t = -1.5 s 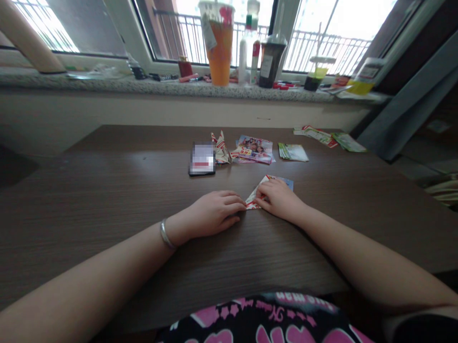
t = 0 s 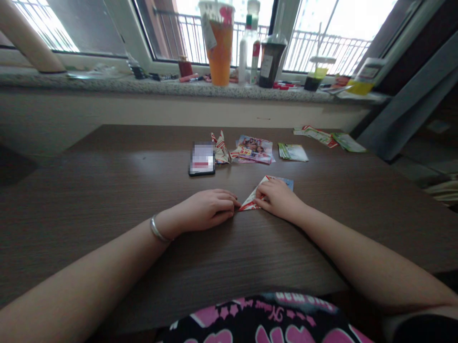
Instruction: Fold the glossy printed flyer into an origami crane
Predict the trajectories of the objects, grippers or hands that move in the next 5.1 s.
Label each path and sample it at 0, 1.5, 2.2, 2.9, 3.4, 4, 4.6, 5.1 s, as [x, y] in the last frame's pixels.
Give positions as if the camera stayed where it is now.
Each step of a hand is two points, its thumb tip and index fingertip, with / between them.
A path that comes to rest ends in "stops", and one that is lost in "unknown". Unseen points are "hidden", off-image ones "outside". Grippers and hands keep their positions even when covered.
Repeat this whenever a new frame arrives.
glossy printed flyer sheet: [263, 189] [250, 186] [249, 186] [243, 182] [245, 183] stops
left hand: [234, 214]/[239, 216] [237, 223]/[246, 217] [240, 226]/[252, 209] [246, 229]/[251, 206] [239, 229]/[247, 214] [239, 228]/[246, 218] stops
right hand: [255, 201]/[259, 201] [254, 194]/[258, 181] [255, 189]/[256, 188] [251, 201]/[249, 203] [249, 203]/[253, 201] [251, 198]/[255, 183] [257, 187]/[264, 183] [261, 180]/[268, 182]

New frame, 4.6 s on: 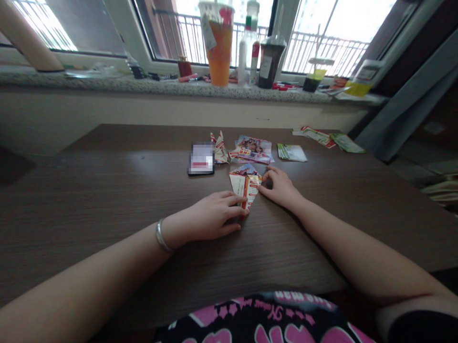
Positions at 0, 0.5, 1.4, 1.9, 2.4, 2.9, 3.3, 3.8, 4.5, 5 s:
left hand: [240, 227]/[247, 217] [241, 228]/[246, 218] [243, 220]/[248, 211] [245, 213]/[250, 207] [241, 219]/[246, 216] [240, 220]/[242, 227] [240, 215]/[244, 189] [243, 221]/[241, 188] [241, 225]/[242, 190] [241, 235]/[242, 187]
right hand: [257, 187]/[263, 183] [261, 180]/[267, 182] [255, 189]/[253, 189] [251, 198]/[248, 197] [252, 197]/[248, 197] [254, 198]/[249, 197] [249, 203]/[247, 197] [252, 199]/[250, 200] [260, 185]/[257, 182] [254, 189]/[250, 176]

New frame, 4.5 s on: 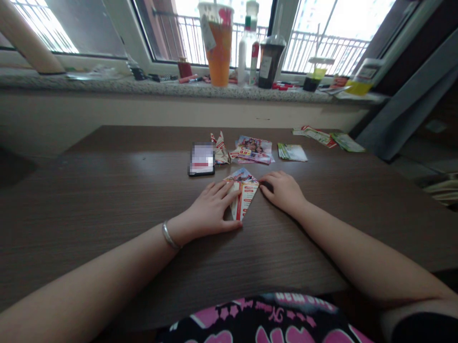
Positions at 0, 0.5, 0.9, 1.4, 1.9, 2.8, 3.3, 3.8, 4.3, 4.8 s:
left hand: [242, 226]/[243, 191] [242, 236]/[243, 188] [241, 226]/[242, 188] [235, 211]/[242, 193] [236, 217]/[237, 191] [227, 190]/[227, 191] [228, 203]/[243, 196] [217, 208]/[221, 204] [213, 203]/[216, 202] [214, 202]/[213, 201]
right hand: [261, 185]/[258, 182] [254, 190]/[251, 177] [254, 191]/[251, 184] [262, 183]/[259, 193] [256, 204]/[253, 198] [258, 200]/[250, 194] [263, 204]/[253, 200] [272, 206]/[256, 201] [271, 200]/[263, 202] [273, 197]/[269, 200]

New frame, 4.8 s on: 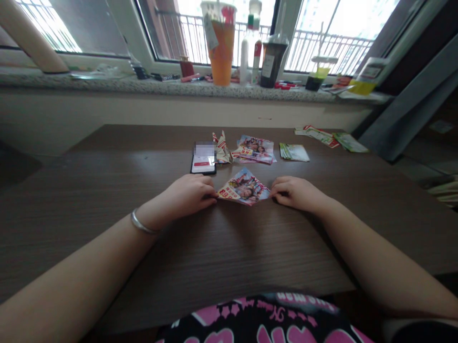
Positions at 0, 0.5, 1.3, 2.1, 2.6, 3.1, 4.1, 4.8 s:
glossy printed flyer sheet: [245, 189] [246, 185] [245, 187] [244, 183] [243, 188] [241, 187] [240, 184] [237, 183]
left hand: [215, 201]/[214, 199] [224, 194]/[214, 195] [222, 191]/[217, 190] [220, 190]/[224, 190] [224, 201]/[233, 201] [231, 213]/[239, 204] [236, 220]/[242, 210] [240, 205]/[237, 203]
right hand: [276, 196]/[272, 199] [266, 193]/[267, 192] [264, 193]/[265, 189] [269, 190]/[266, 191] [264, 197]/[262, 201] [259, 203]/[253, 203] [255, 204]/[253, 205] [255, 204]/[251, 204]

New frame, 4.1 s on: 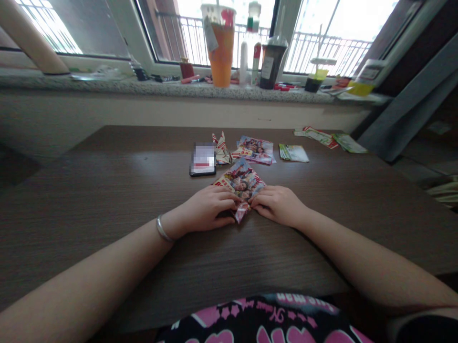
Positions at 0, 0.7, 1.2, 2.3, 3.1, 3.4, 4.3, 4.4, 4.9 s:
left hand: [237, 221]/[242, 212] [240, 208]/[237, 206] [234, 202]/[229, 205] [229, 202]/[223, 206] [233, 203]/[238, 202] [232, 206]/[235, 205] [233, 206]/[238, 200] stops

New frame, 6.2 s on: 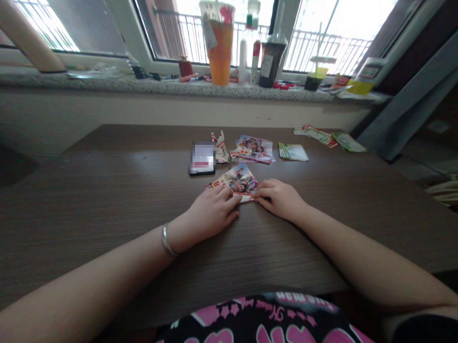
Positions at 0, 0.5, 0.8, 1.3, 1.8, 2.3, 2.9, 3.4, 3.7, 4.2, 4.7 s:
left hand: [238, 213]/[242, 199] [239, 216]/[247, 201] stops

